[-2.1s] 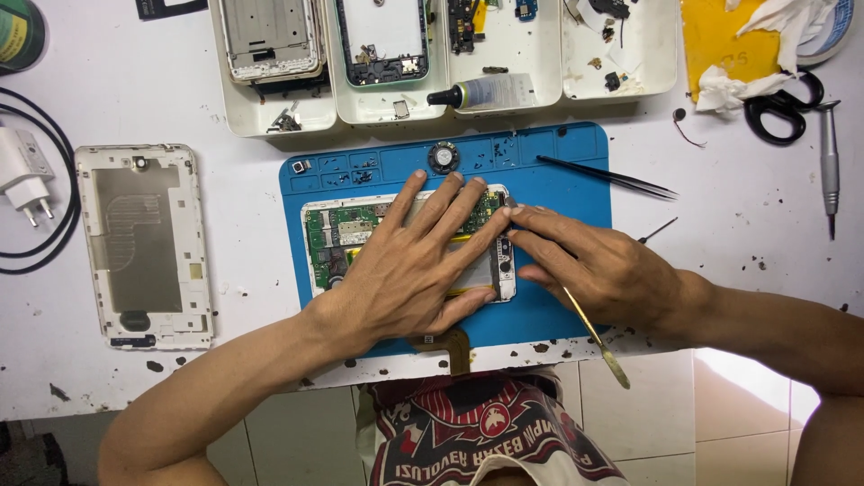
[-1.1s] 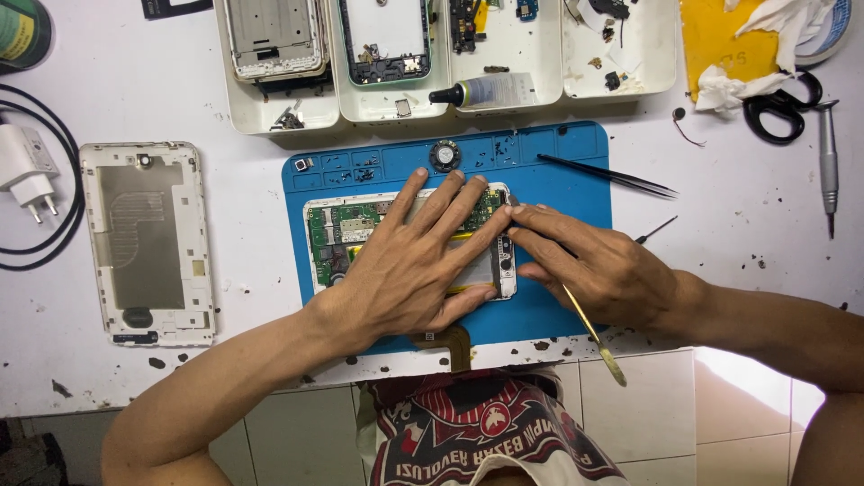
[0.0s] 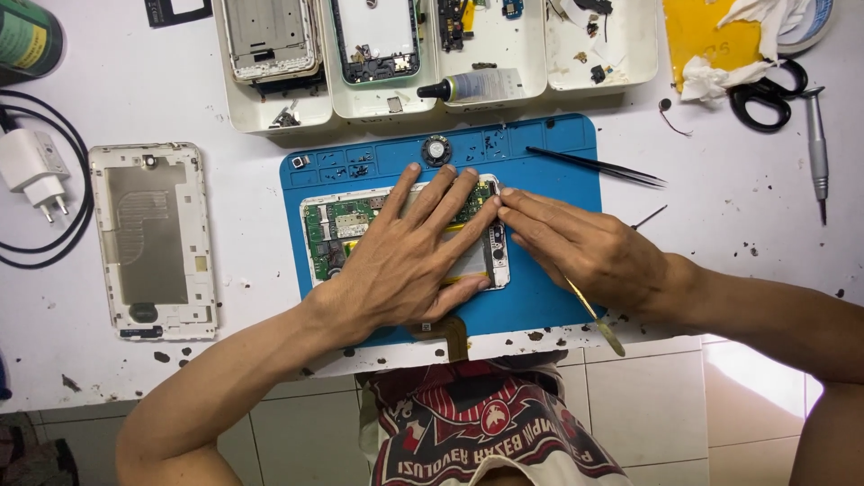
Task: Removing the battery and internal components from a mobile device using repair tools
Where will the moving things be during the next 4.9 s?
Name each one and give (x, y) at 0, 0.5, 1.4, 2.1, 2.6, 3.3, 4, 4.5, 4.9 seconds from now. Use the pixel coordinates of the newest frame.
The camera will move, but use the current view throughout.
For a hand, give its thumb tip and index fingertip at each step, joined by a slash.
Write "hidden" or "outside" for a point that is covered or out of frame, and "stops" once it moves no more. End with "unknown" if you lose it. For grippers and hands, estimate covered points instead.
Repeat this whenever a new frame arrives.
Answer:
gold metal pry tool: (567, 281) (594, 248) (582, 252) (588, 247) (603, 228) (618, 210) (602, 231) stops
right hand: (520, 243)/(500, 215) (527, 224)/(515, 202) (526, 228)/(510, 205) (525, 223)/(509, 202) (532, 212)/(521, 195) (536, 205)/(531, 182) (529, 221)/(523, 204) stops

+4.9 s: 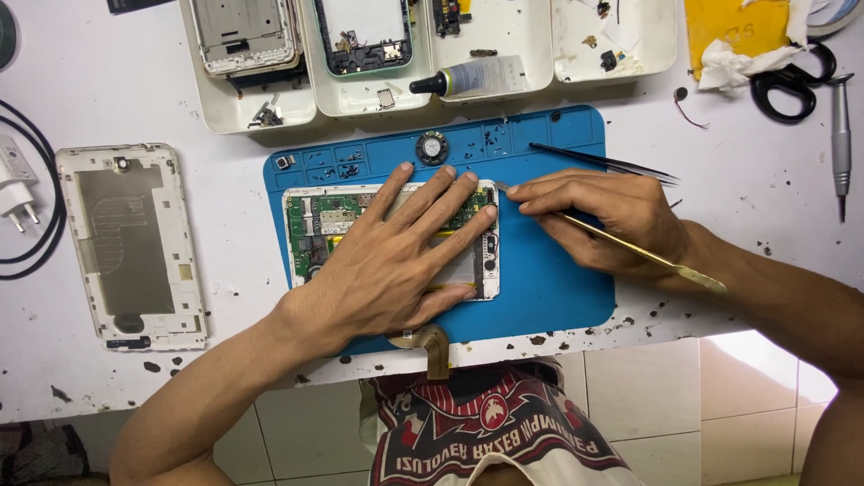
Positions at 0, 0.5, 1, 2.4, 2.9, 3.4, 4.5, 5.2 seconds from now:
gold metal pry tool: (610, 238) (621, 225) (608, 239) (588, 249) (600, 249) (608, 244) (603, 253) (596, 250)
right hand: (530, 226)/(524, 206) (536, 210)/(529, 193) (536, 214)/(527, 188) (527, 233)/(520, 210) (529, 223)/(526, 207) (532, 217)/(531, 200) (528, 229)/(531, 211) (524, 224)/(525, 205)

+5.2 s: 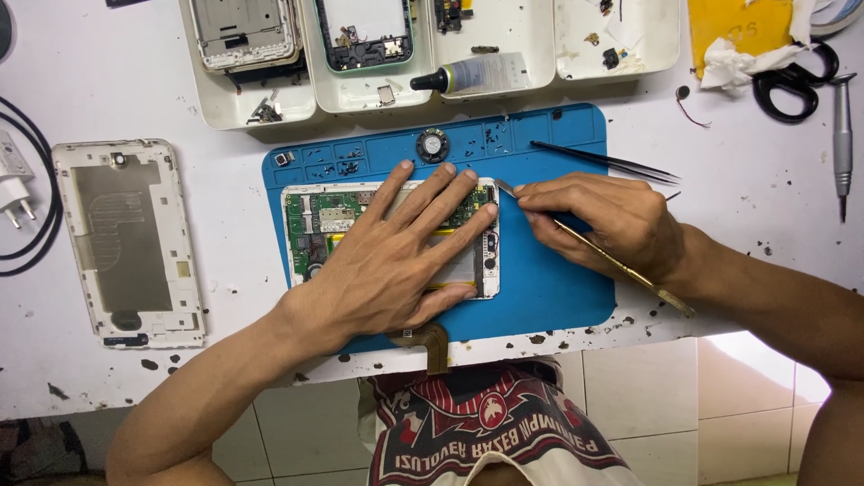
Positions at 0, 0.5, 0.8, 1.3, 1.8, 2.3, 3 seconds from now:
opened white tablet with green circuit board: (391, 240) (393, 243) (394, 245) (392, 260) (391, 264) (393, 263) (393, 253)
gold metal pry tool: (595, 248) (624, 221) (658, 210) (625, 258) (617, 262) (593, 270) (800, 209)
left hand: (477, 295)/(496, 210) (479, 294)/(493, 201) (483, 293)/(488, 200) (492, 301)/(489, 236) (491, 298)/(493, 247) (492, 304)/(493, 242) (482, 304)/(474, 199)
right hand: (524, 223)/(524, 203) (550, 207)/(555, 181) (565, 192)/(563, 173) (523, 229)/(518, 212) (516, 225)/(520, 213) (524, 215)/(536, 215) (697, 172)/(692, 132)

